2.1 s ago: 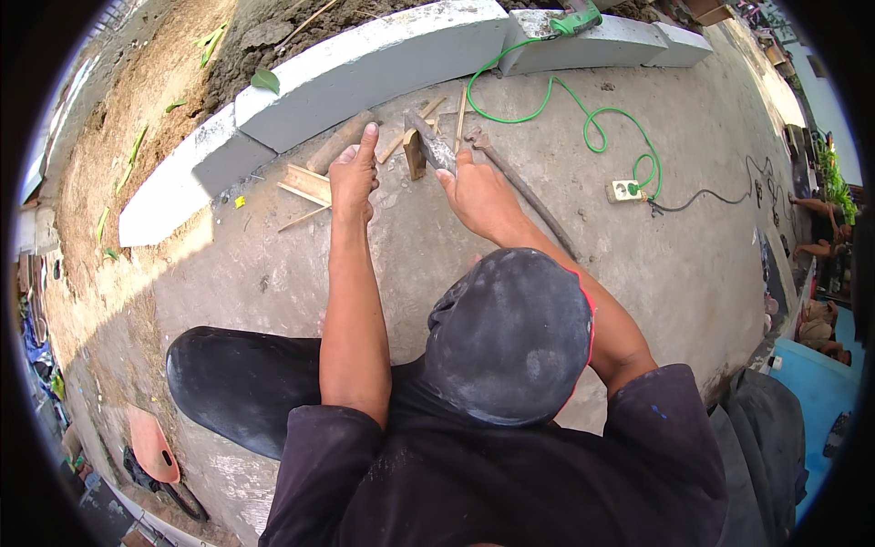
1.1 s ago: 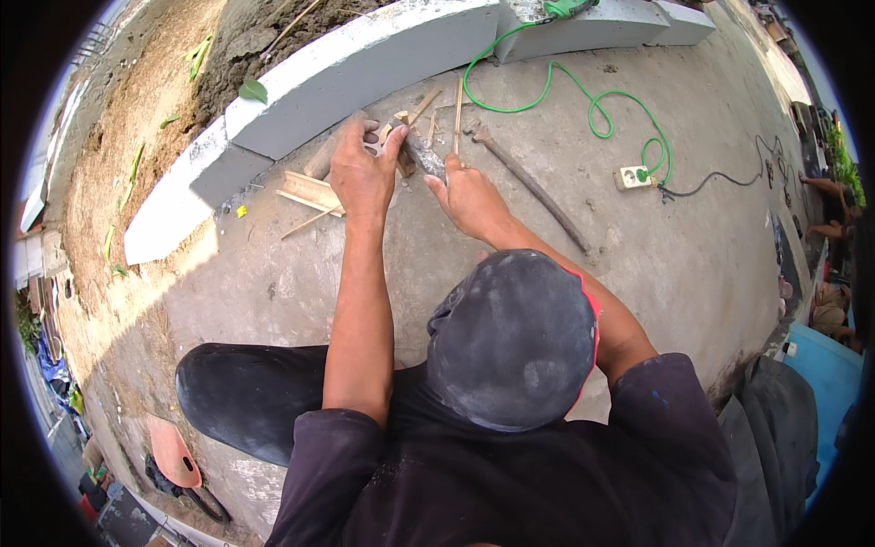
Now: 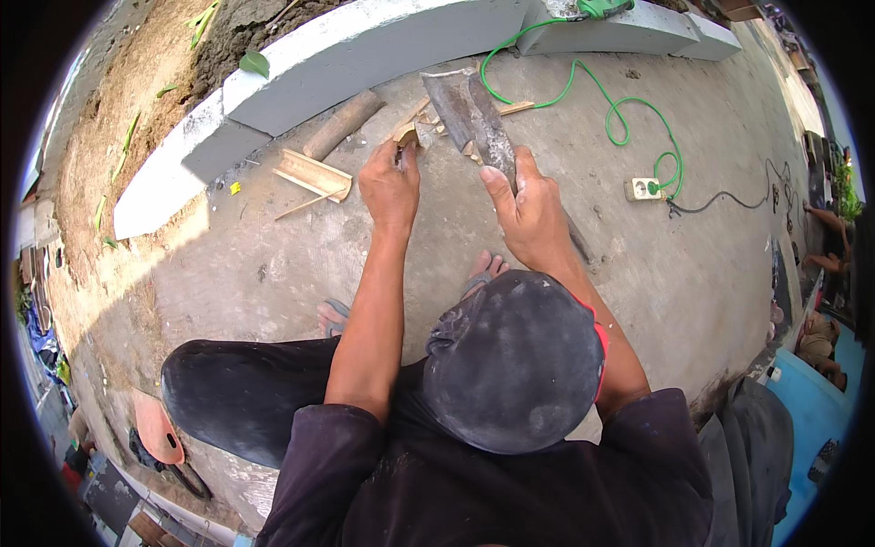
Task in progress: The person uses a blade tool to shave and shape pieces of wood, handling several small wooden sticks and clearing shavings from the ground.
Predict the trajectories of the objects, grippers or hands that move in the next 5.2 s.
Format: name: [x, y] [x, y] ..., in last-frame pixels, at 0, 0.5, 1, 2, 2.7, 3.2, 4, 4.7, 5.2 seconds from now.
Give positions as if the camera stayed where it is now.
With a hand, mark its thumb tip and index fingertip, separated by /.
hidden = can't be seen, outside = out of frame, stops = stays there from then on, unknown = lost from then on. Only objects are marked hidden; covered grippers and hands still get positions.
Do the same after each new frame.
metal hatchet: [481, 126] [453, 107] [444, 120] [443, 121] [442, 111] [436, 107] [449, 96] [475, 88] [449, 72]
short split bamboo piece: [406, 139] [412, 124] [408, 128] [409, 130] [408, 132] [408, 132] [416, 127] [422, 117] [410, 135]
left hand: [412, 148]/[402, 149] [417, 136]/[408, 132] [416, 142]/[407, 137] [419, 144]/[409, 131] [415, 141]/[411, 135] [415, 142]/[411, 131] [419, 140]/[411, 140] [426, 135]/[421, 131] [418, 152]/[410, 153]
right hand: [483, 169]/[504, 161] [457, 157]/[487, 139] [454, 160]/[484, 141] [453, 160]/[484, 144] [452, 147]/[479, 138] [444, 144]/[471, 138] [456, 146]/[487, 124] [472, 133]/[504, 123] [452, 138]/[482, 114]

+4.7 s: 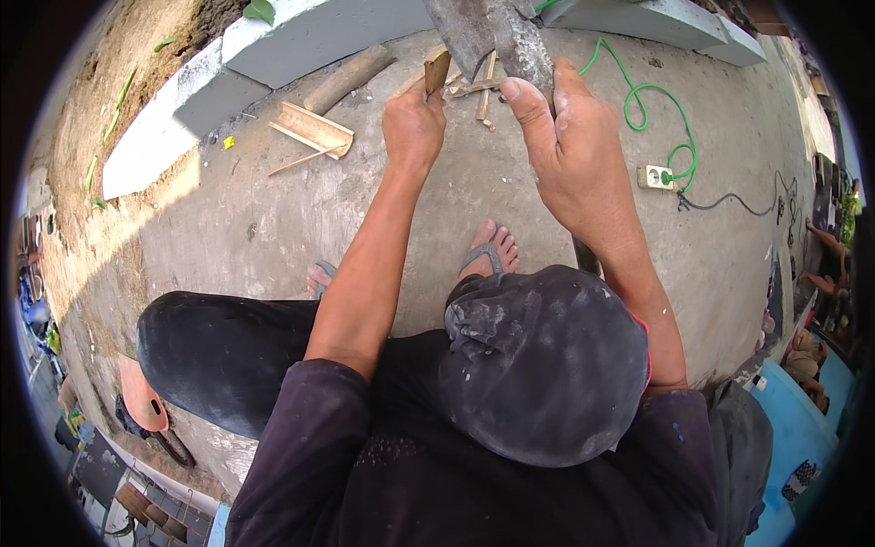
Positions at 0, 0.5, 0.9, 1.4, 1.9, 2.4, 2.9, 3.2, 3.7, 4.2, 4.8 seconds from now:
metal hatchet: [509, 41] [481, 21] [448, 61] [437, 59] outside [457, 8] [442, 44] [488, 1] [457, 65] [463, 31] outside
short split bamboo piece: [436, 74] [421, 93] [423, 95] [418, 96] [419, 93] [423, 88] [425, 92] [423, 81] [427, 102] stops
left hand: [438, 93]/[433, 89] [427, 111]/[419, 111] [428, 109]/[421, 112] [428, 110]/[419, 112] [429, 111]/[420, 111] [430, 107]/[421, 109] [429, 109]/[422, 110] [430, 104]/[426, 101] [430, 110]/[425, 106] stops
right hand: [503, 88]/[534, 84] [479, 90]/[511, 71] [461, 115]/[499, 98] [451, 111]/[489, 95] [459, 74]/[503, 37] [453, 84]/[489, 65] [461, 85]/[484, 86] [490, 57]/[495, 68] [480, 117]/[501, 109] [490, 95]/[517, 77] [483, 62]/[509, 49]

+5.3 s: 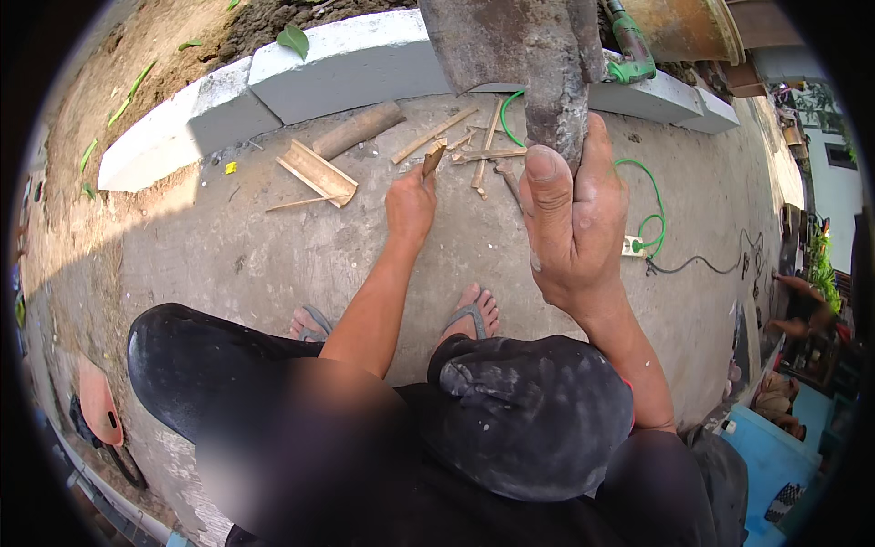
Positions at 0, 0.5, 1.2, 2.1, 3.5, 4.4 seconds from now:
metal hatchet: [541, 68] [505, 162] [565, 170] [554, 223] [488, 136] [488, 119]
short split bamboo piece: [432, 161] [438, 163] [437, 144] [390, 163] [442, 143] [445, 148]
left hand: [434, 175]/[429, 172] [440, 177]/[439, 170] [443, 166]/[424, 159] [401, 162]/[383, 165] [436, 158]/[430, 146] [438, 162]/[431, 155]
right hand: [515, 153]/[535, 131] [512, 218]/[529, 204] [556, 222]/[559, 221] [552, 270]/[555, 265] [491, 186]/[515, 170] [494, 171]/[518, 158]

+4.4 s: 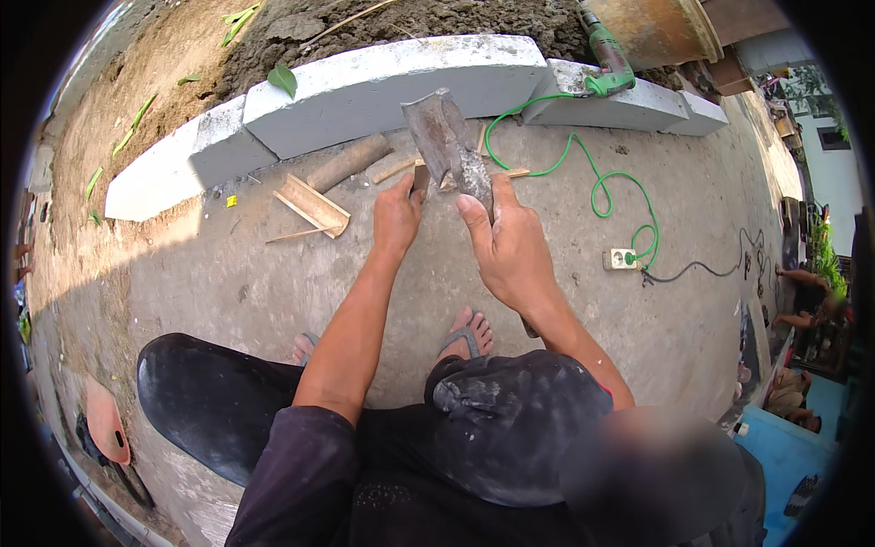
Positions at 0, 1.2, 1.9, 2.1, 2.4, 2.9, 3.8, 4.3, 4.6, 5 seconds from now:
metal hatchet: [454, 150] [452, 148] [493, 110] [459, 151] [472, 145] [458, 147] [448, 146] [489, 128] [506, 151] [475, 156]
short split bamboo piece: [420, 181] [421, 176] [424, 175] [424, 176] [428, 176] [428, 176] [424, 172] [441, 163] [441, 161] [420, 166]
left hand: [420, 192]/[413, 186] [420, 189]/[418, 176] [422, 188]/[420, 175] [423, 189]/[420, 178] [345, 78]/[341, 73] [126, 194]/[126, 178] [413, 151]/[409, 154] [416, 159]/[411, 167] [418, 151]/[424, 152] [413, 160]/[406, 169]
right hand: [461, 200]/[488, 184] [459, 191]/[488, 177] [474, 183]/[502, 162] [463, 196]/[490, 184] [474, 188]/[501, 176] [460, 183]/[483, 174] [454, 189]/[480, 182] [487, 183]/[504, 177] [506, 187]/[518, 192] [479, 206]/[493, 206]

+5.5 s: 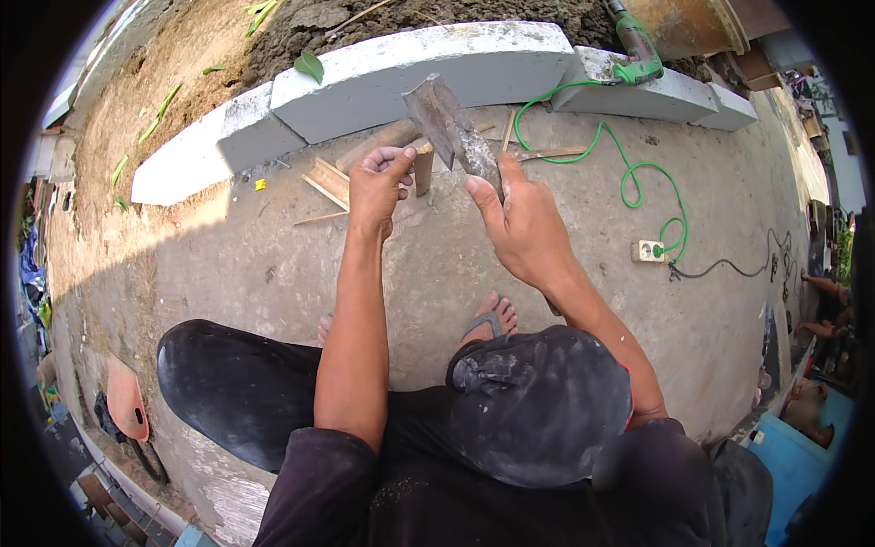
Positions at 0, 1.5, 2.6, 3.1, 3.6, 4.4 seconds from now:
metal hatchet: [455, 131] [542, 102] [575, 166] [498, 139] [505, 124] [478, 149]
short split bamboo piece: [422, 170] [478, 180] [490, 147] [450, 174] stops
left hand: [413, 150]/[409, 157] [338, 143]/[350, 159] [467, 173]/[464, 161] [449, 186]/[446, 175] [449, 186]/[447, 175] [402, 7]/outside
right hand: [472, 180]/[494, 170] [556, 149]/[570, 167] [581, 208]/[580, 214] [513, 191]/[531, 186] [508, 192]/[530, 177] [489, 195]/[517, 186]

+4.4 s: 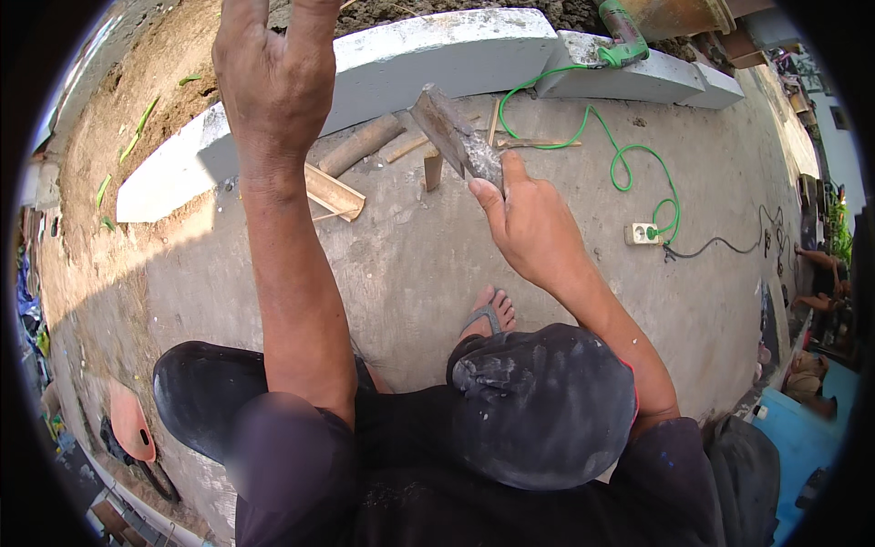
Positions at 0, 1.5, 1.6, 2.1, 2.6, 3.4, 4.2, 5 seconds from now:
metal hatchet: [462, 139] [461, 131] [450, 119] [455, 153] [485, 151] [565, 196] [468, 129] [459, 127]
right hand: [477, 187]/[504, 175] [475, 164]/[503, 161] [461, 180]/[490, 172] [459, 187]/[484, 188] [506, 169]/[514, 197] [566, 227]/[557, 251] [480, 178]/[504, 168] [467, 170]/[496, 165]

